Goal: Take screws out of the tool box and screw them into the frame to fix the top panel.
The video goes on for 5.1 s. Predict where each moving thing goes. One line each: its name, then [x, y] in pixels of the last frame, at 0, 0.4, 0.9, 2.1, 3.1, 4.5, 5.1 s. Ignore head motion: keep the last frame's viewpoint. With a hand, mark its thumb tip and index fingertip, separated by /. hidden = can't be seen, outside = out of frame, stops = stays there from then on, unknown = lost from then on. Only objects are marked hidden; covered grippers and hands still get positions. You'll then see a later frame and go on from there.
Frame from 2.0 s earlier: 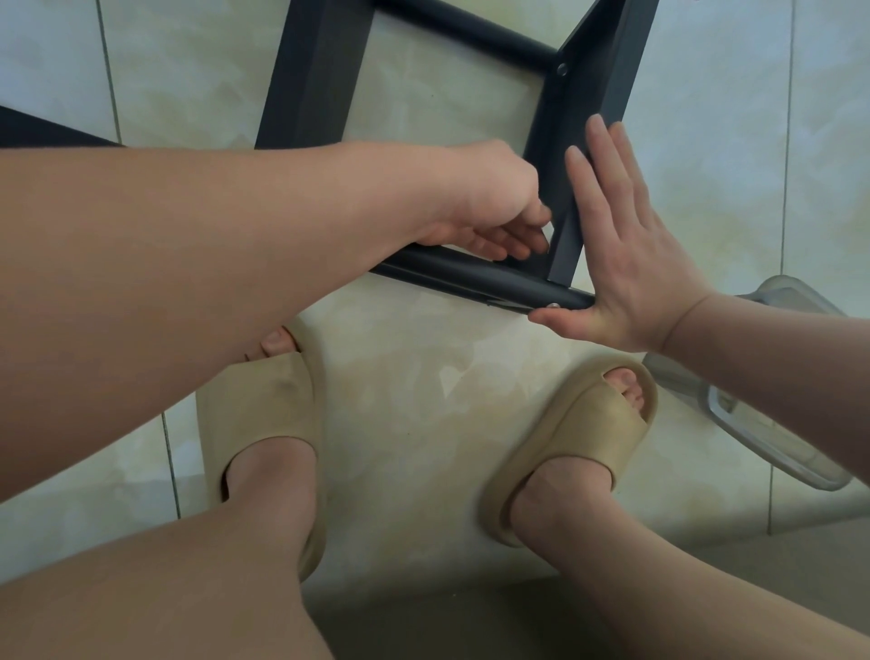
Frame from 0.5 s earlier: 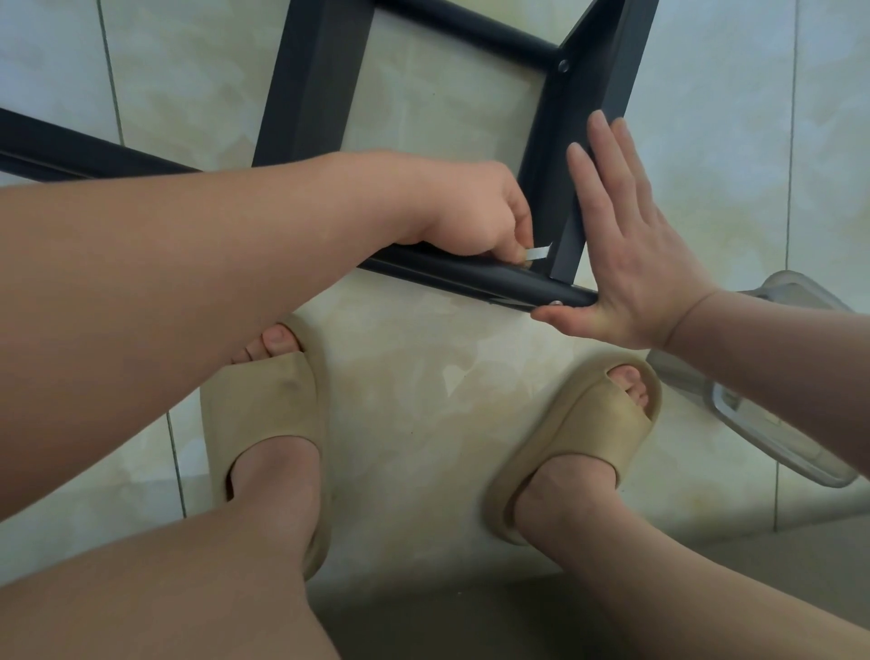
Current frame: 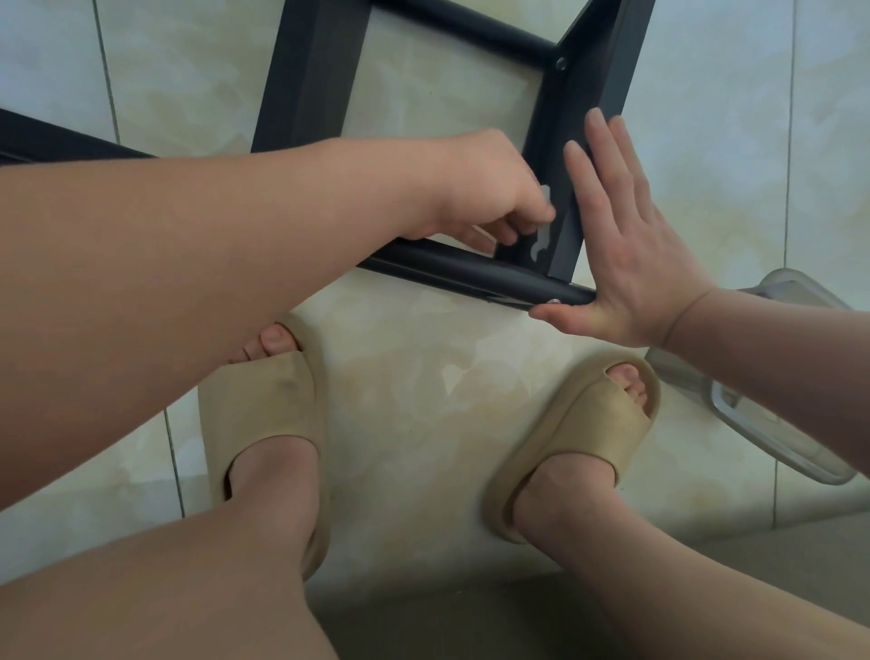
small silver wrench: [544, 225] [545, 218] [551, 214] [535, 234] [522, 246] [551, 212] [545, 224]
left hand: [547, 217]/[542, 221] [544, 203]/[546, 189] [549, 195]/[549, 199] [522, 220]/[521, 236] [510, 240]/[514, 240] [553, 192]/[550, 209] [540, 203]/[543, 219]

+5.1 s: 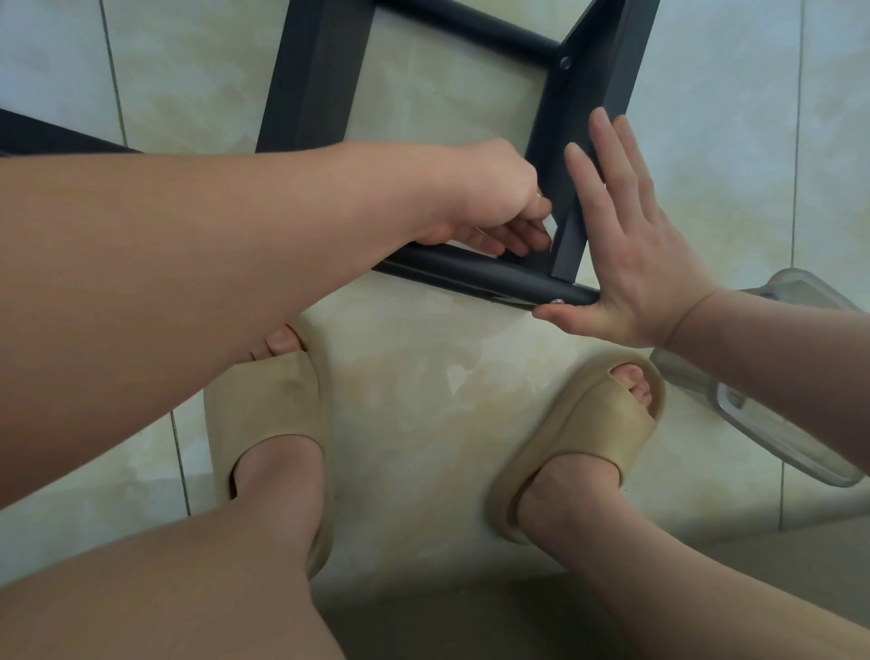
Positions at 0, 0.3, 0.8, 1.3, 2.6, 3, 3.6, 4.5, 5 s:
small silver wrench: [549, 225] [544, 228] [538, 237] [536, 253] [465, 253] [470, 262] [467, 248] [437, 187] [473, 158]
black three-tier shelf frame: [326, 95] [327, 96] [326, 96] [325, 94] [428, 100] [513, 161] [513, 161] [449, 36] [452, 43]
left hand: [544, 204]/[547, 220] [535, 208]/[539, 222] [520, 224]/[527, 241] [512, 260]/[515, 269] [433, 255]/[418, 247] [427, 246]/[422, 256] [439, 231]/[429, 249] [433, 180]/[434, 177] [475, 139]/[478, 146]
right hand: [526, 289]/[578, 144] [527, 288]/[579, 145] [527, 288]/[577, 146] [525, 290]/[577, 147] [607, 309]/[606, 304] [585, 379]/[634, 257] [511, 346]/[558, 212] [467, 230]/[502, 92] [468, 228]/[500, 96]

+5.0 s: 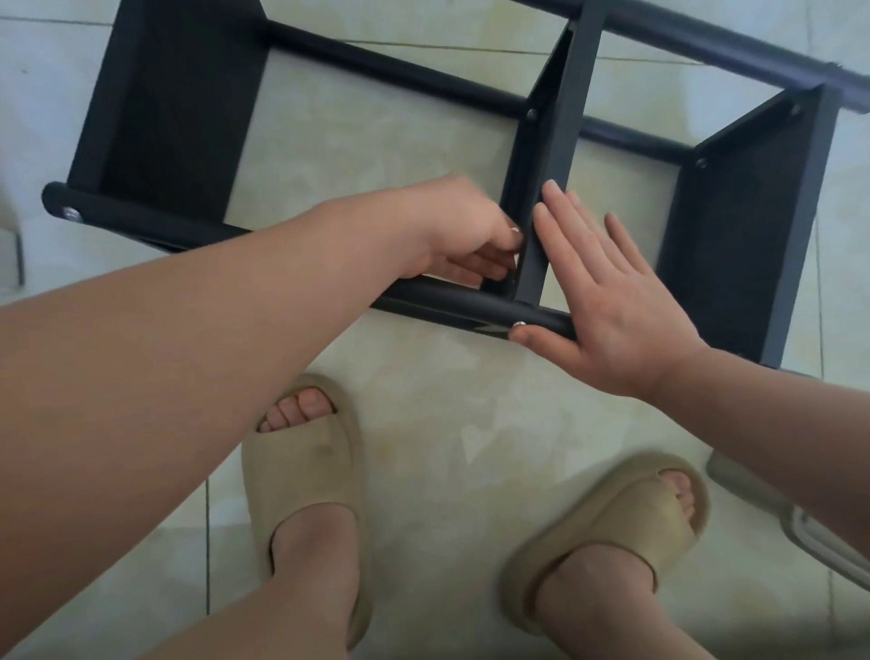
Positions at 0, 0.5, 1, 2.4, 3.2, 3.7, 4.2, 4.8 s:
small silver wrench: [517, 254] [518, 239] [517, 249] [505, 279] [511, 257] [508, 242] [520, 231] [519, 240]
left hand: [519, 239]/[522, 246] [521, 226]/[518, 231] [519, 235]/[515, 244] [486, 282]/[487, 293] [499, 252]/[510, 258] [512, 222]/[508, 229] [526, 216]/[523, 221] [524, 225]/[519, 230]

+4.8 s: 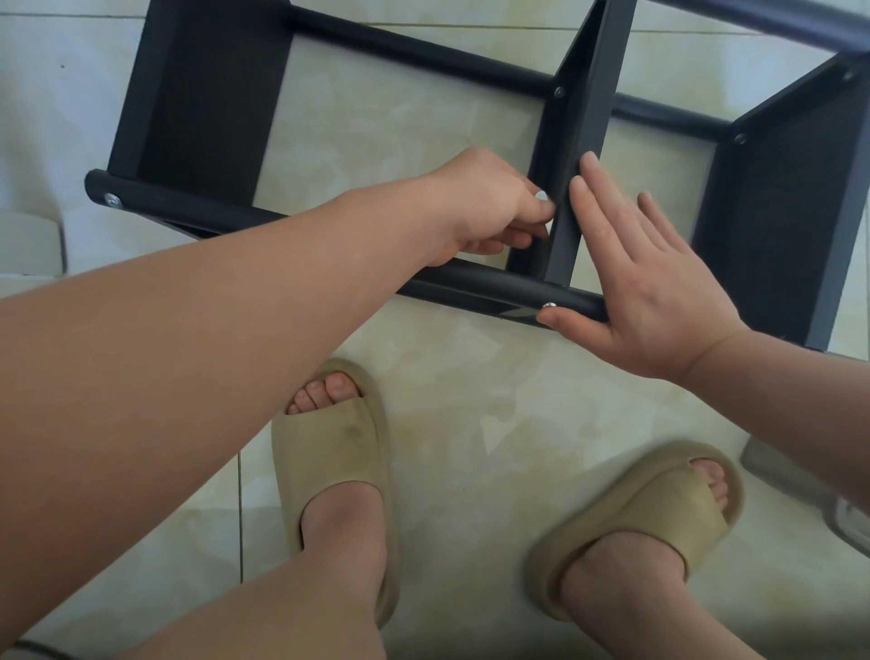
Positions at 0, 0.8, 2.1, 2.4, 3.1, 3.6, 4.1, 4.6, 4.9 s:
small silver wrench: [548, 220] [539, 235] [527, 248] [541, 232] [544, 216] [546, 220] [542, 234] [534, 243] [533, 249]
left hand: [553, 204]/[548, 209] [532, 223]/[537, 230] [505, 242]/[512, 243] [548, 224]/[541, 227] [546, 200]/[543, 210] [548, 208]/[545, 216] [534, 221]/[543, 234] [515, 232]/[528, 246] [509, 246]/[521, 261]

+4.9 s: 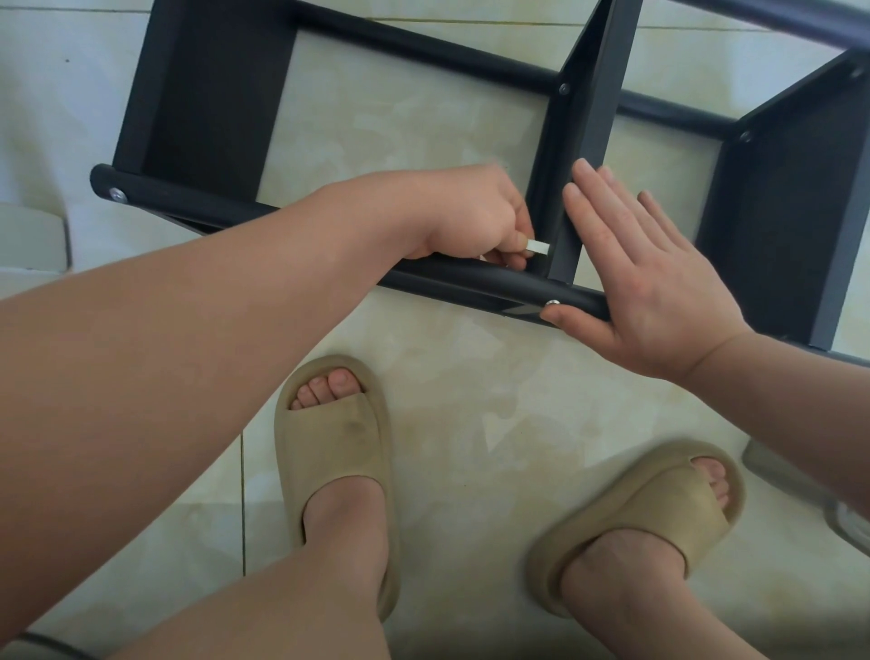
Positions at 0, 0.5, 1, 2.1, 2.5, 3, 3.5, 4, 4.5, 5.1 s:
small silver wrench: [537, 246] [536, 257] [536, 244] [544, 228] [550, 223] [545, 230] [536, 240] [533, 254] [509, 226] outside
black three-tier shelf frame: [541, 147] [541, 147] [541, 145] [541, 147] [541, 147] [540, 147] [540, 147] [540, 147] [554, 123] [540, 153]
left hand: [513, 244]/[525, 259] [516, 262]/[522, 270] [528, 229]/[530, 232] [546, 217]/[547, 212] [553, 205]/[552, 214] [538, 209]/[546, 227] [516, 227]/[528, 242] [515, 250]/[521, 263] [477, 232]/[471, 245] outside
right hand: [546, 297]/[578, 186] [546, 299]/[578, 185] [546, 299]/[578, 185] [545, 300]/[578, 187] [545, 299]/[577, 189] [544, 297]/[577, 187] [546, 297]/[578, 187] [546, 298]/[577, 187] [542, 305]/[571, 190] [639, 47]/outside

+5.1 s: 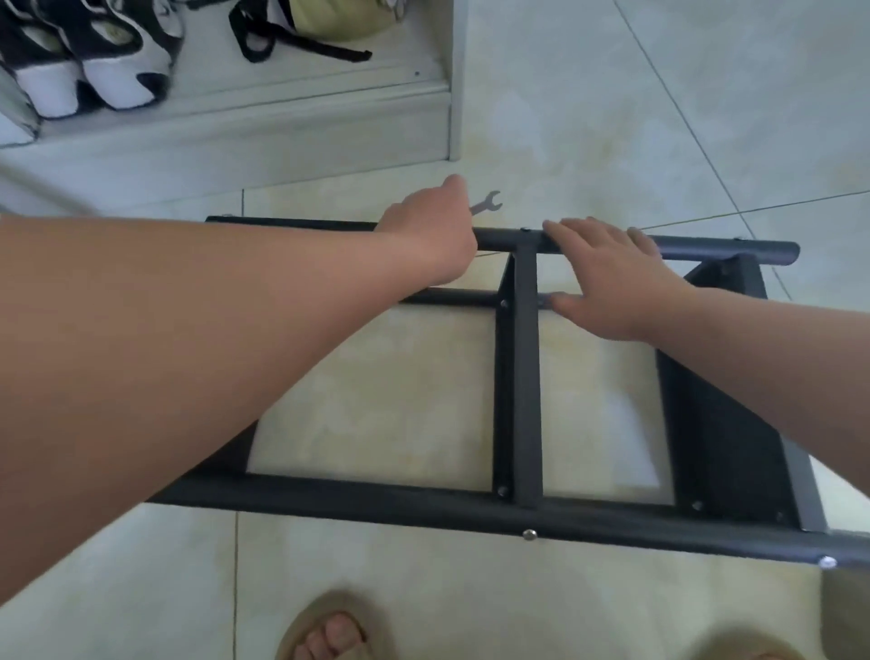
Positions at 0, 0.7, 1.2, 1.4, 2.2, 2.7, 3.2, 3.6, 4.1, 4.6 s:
small silver wrench: [485, 204] [454, 294] outside outside outside outside outside outside stops
black three-tier shelf frame: [489, 374] [502, 432] outside outside outside outside outside outside outside outside
left hand: [447, 218]/[452, 214] [413, 310]/[407, 332] outside outside outside outside outside outside outside outside
right hand: [544, 290]/[548, 220] [630, 422]/[636, 383] outside outside outside/[600, 646] outside outside outside stops

